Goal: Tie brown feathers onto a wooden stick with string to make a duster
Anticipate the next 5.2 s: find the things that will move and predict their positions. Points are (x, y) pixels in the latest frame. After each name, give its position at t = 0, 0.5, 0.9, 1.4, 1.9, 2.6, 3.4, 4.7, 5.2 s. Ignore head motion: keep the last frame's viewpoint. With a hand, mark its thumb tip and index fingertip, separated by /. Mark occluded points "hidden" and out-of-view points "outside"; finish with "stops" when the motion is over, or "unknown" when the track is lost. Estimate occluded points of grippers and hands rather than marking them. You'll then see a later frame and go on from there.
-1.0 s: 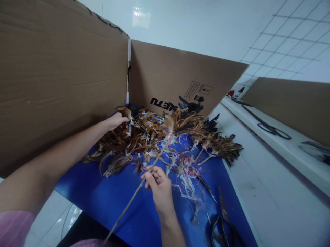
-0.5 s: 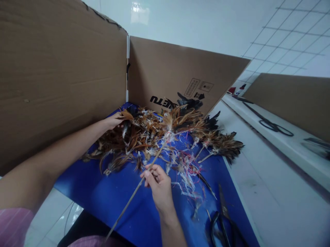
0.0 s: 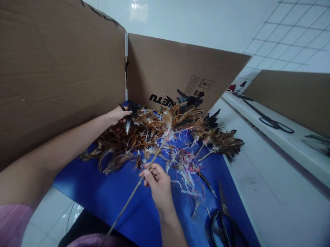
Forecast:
wooden stick with tied brown feathers: (155, 156) (156, 156) (154, 157) (154, 157) (138, 158) (132, 151) (119, 150) (114, 147) (113, 146)
pile of loose brown feathers: (128, 136) (129, 138) (126, 136) (125, 135) (115, 132) stops
left hand: (134, 113)/(133, 114) (130, 134)/(133, 131) (111, 168)/(118, 168) (138, 161)/(143, 161) (143, 137)/(153, 145) (150, 128)/(149, 133) (127, 131)/(130, 138) (121, 128)/(123, 133) (120, 127)/(123, 131)
right hand: (145, 169)/(144, 168) (146, 170)/(145, 168) (144, 170)/(143, 169) (143, 170)/(143, 168) (127, 178)/(127, 177) (133, 172)/(131, 169) (146, 164)/(144, 161) (150, 133)/(154, 136) (152, 129)/(155, 131)

